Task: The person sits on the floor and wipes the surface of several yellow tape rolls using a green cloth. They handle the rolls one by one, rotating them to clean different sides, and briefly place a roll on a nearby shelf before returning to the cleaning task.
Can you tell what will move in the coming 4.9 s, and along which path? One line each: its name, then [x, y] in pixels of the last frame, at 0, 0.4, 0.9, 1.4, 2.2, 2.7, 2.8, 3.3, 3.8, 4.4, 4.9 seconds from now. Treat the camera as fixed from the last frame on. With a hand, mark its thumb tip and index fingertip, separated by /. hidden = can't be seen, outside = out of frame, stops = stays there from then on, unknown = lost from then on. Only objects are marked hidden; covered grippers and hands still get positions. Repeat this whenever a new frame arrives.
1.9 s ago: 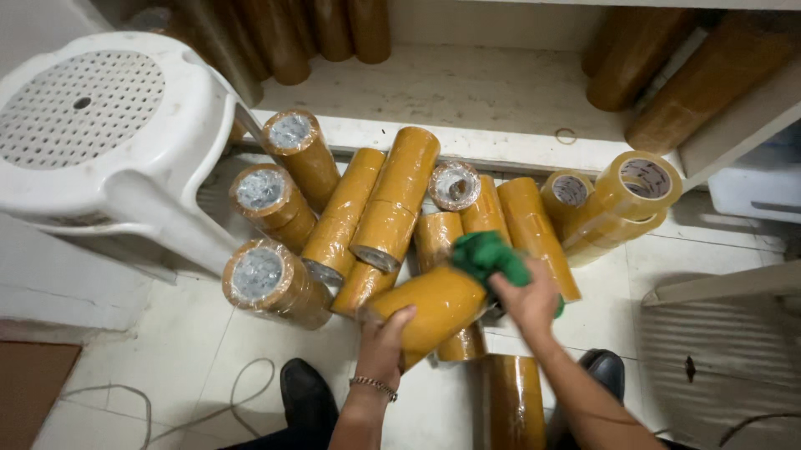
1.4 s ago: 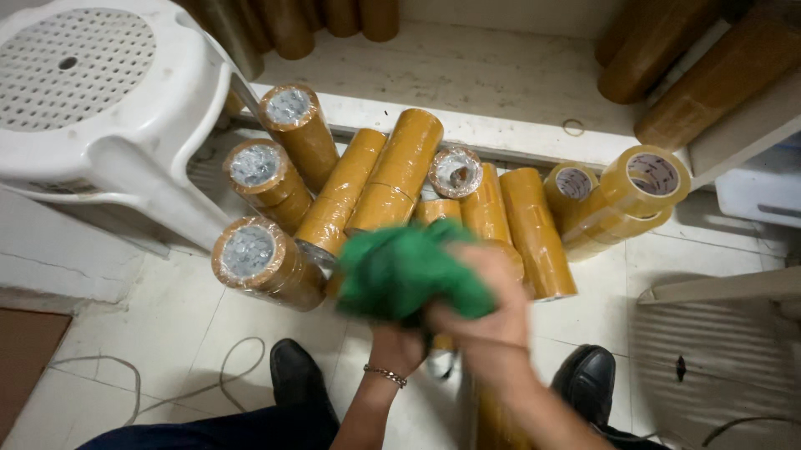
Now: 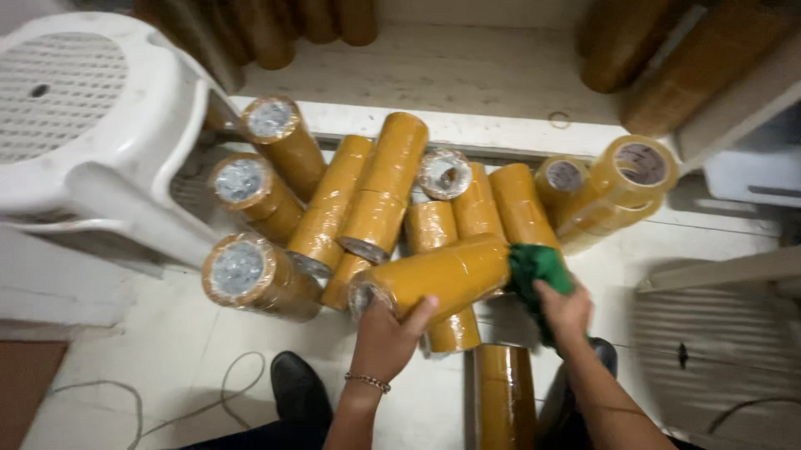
green cloth: [539, 280] [398, 277] [514, 242] [517, 258] [479, 254] [394, 277] [415, 267] [506, 240] [510, 266] [451, 270] [502, 225]
wrapped stack of yellow tape rolls: [436, 280] [454, 271] [419, 292] [425, 287] [427, 284] [442, 274] [441, 275] [426, 281] [426, 285] [416, 296] [422, 282]
left hand: [434, 298]/[425, 288] [430, 288]/[422, 284] [427, 302]/[415, 295] [422, 308]/[413, 291] [427, 322]/[423, 311] [426, 305]/[426, 271] [423, 317]/[417, 325] [397, 273]/[383, 278] [385, 286]/[397, 291] [372, 268]/[397, 284] [423, 289]/[397, 310]
right hand: [537, 282]/[558, 273] [411, 301]/[428, 259] [509, 256]/[527, 238] [518, 267]/[531, 257] [486, 270]/[499, 255] [415, 295]/[423, 256] [433, 286]/[443, 250] [501, 249]/[518, 237] [508, 275]/[521, 265] [457, 285]/[475, 266] [498, 238]/[520, 222]

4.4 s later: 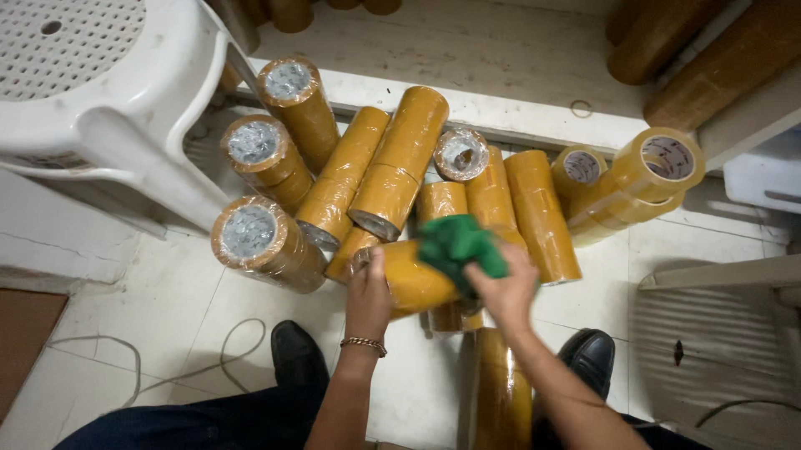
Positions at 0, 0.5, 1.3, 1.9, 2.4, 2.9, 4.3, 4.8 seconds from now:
green cloth: [461, 250] [519, 208] [442, 227] [540, 270] [404, 252] [541, 246] [420, 238] [534, 226]
wrapped stack of yellow tape rolls: [425, 273] [432, 258] [414, 264] [448, 269] [462, 248] [437, 255] [470, 232] [441, 253]
left hand: [384, 240]/[407, 259] [434, 266]/[405, 285] [423, 284]/[398, 282] [401, 256]/[387, 277] [426, 278]/[409, 282] [403, 257]/[396, 281] [429, 269]/[424, 265] [424, 262]/[399, 284]
right hand: [465, 266]/[485, 248] [514, 220]/[538, 205] [439, 245]/[473, 217] [536, 267]/[554, 266] [420, 272]/[433, 238] [540, 246]/[555, 242] [434, 255]/[446, 220] [540, 230]/[547, 219]

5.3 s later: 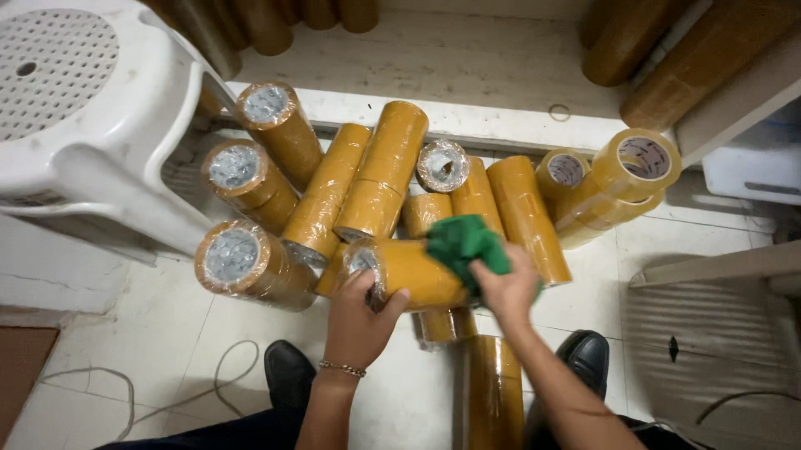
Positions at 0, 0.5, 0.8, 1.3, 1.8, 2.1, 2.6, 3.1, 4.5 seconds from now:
green cloth: [467, 250] [391, 262] [502, 265] [378, 276] [519, 249] [386, 264] [511, 247] [490, 259] [417, 274]
wrapped stack of yellow tape rolls: [418, 274] [444, 278] [420, 279] [448, 280] [418, 283] [446, 266] [417, 275] [411, 282] [432, 313]
left hand: [403, 291]/[370, 307] [409, 298]/[399, 314] [404, 285]/[380, 311] [387, 276]/[375, 293] [415, 270]/[388, 297] [411, 286]/[396, 289] [386, 270]/[377, 296] [392, 293]/[371, 319] [433, 313]/[425, 321]
right hand: [474, 263]/[491, 242] [401, 274]/[427, 241] [501, 273]/[523, 264] [390, 290]/[408, 251] [521, 250]/[533, 245] [402, 281]/[413, 242] [511, 251]/[524, 242] [492, 264]/[511, 253] [428, 287]/[440, 256]

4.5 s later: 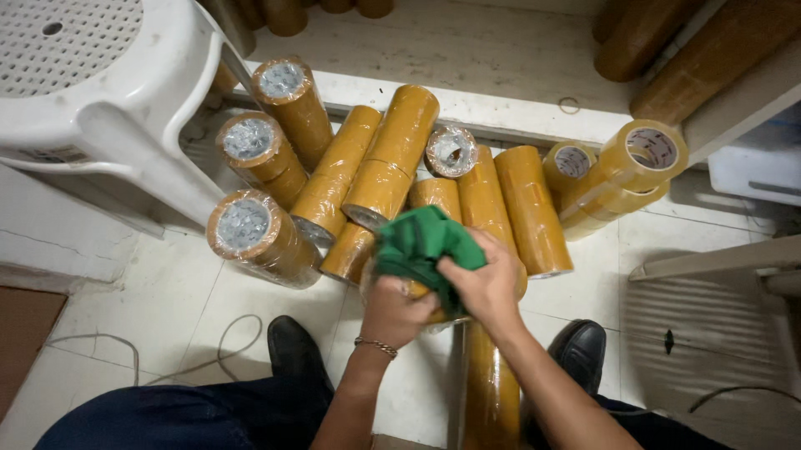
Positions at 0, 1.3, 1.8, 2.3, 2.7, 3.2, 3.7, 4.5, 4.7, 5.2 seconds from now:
green cloth: [425, 250] [500, 210] [476, 245] [426, 213] [474, 252] [355, 281] [496, 252] [502, 251] [497, 219] [460, 237]
wrapped stack of yellow tape rolls: [438, 290] [403, 250] [402, 262] [386, 273] [397, 277] [436, 275] [398, 279] [400, 251] [399, 252] [393, 258]
left hand: [438, 290]/[430, 298] [422, 281]/[384, 297] [421, 303]/[386, 282] [408, 309]/[385, 316] [382, 294]/[361, 314] [405, 310]/[390, 281] [388, 277]/[358, 312] [387, 262]/[374, 275] [406, 270]/[385, 277] [385, 284]/[379, 270]
right hand: [436, 263]/[449, 234] [500, 211]/[506, 201] [480, 246]/[485, 233] [446, 234]/[456, 208] [478, 257]/[486, 244] [388, 294]/[387, 246] [496, 249]/[512, 244] [505, 248]/[514, 245] [500, 222]/[506, 216] [467, 243]/[474, 230]

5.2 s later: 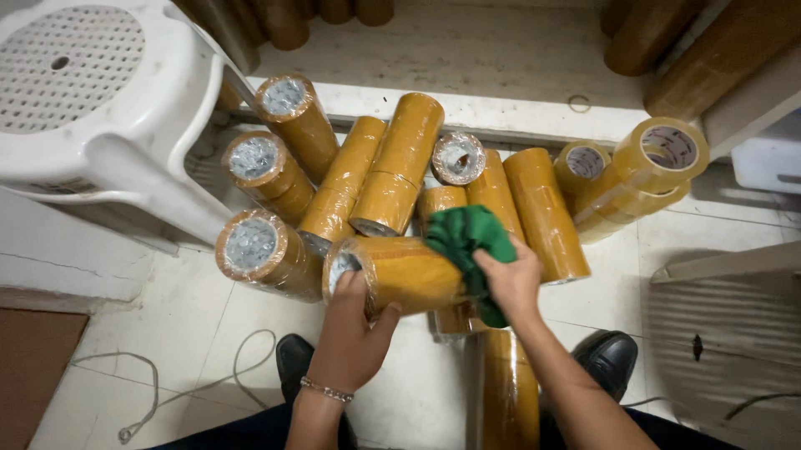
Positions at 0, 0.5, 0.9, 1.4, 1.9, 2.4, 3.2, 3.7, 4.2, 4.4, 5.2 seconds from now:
green cloth: [471, 247] [383, 276] [505, 261] [389, 279] [518, 244] [459, 250] [443, 256] [453, 230] [506, 266] [513, 250] [502, 243]
wrapped stack of yellow tape rolls: [400, 275] [435, 276] [408, 291] [433, 290] [404, 278] [395, 273] [393, 278] [390, 287] [412, 292] [412, 296] [404, 285]
left hand: [393, 303]/[386, 288] [392, 285]/[380, 302] [381, 285]/[368, 312] [416, 334]/[399, 298] [406, 297]/[396, 291] [410, 310]/[396, 272] [387, 308]/[391, 284] [403, 285]/[381, 318] [388, 281]/[350, 316] [382, 283]/[350, 316] [393, 287]/[375, 322]
right hand: [477, 254]/[485, 240] [404, 290]/[422, 253] [508, 261]/[516, 256] [419, 293]/[415, 259] [524, 241]/[531, 232] [465, 258]/[470, 246] [450, 265]/[458, 238] [466, 248]/[477, 222] [509, 263]/[516, 256] [519, 246]/[522, 237] [506, 243]/[510, 228]

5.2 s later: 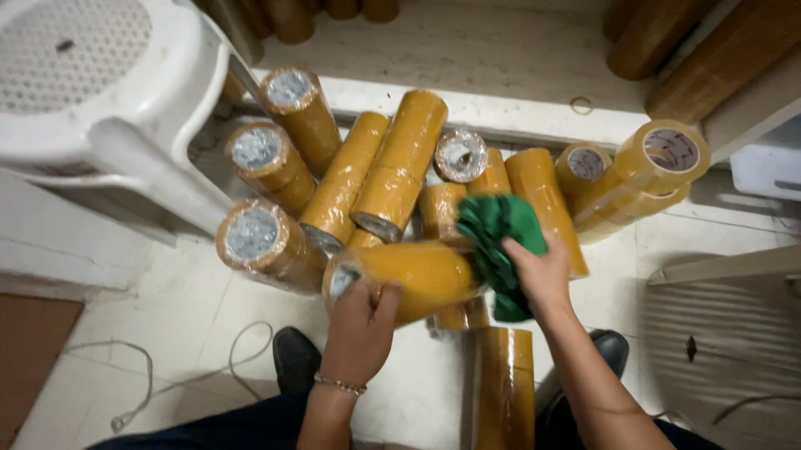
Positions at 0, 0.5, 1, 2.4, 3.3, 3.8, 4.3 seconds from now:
green cloth: [503, 243] [476, 259] [476, 223] [504, 268] [517, 271] [405, 271] [491, 249]
left hand: [394, 283]/[376, 318] [405, 320]/[405, 304] [416, 291]/[400, 303] [429, 316]/[395, 335] [418, 295]/[400, 319] [406, 324]/[403, 310] [408, 304]/[365, 333]
right hand: [507, 242]/[511, 228] [483, 264]/[489, 249] [486, 234]/[496, 216] [504, 261]/[513, 256] [519, 266]/[530, 259] [424, 285]/[431, 272] [499, 247]/[503, 235]

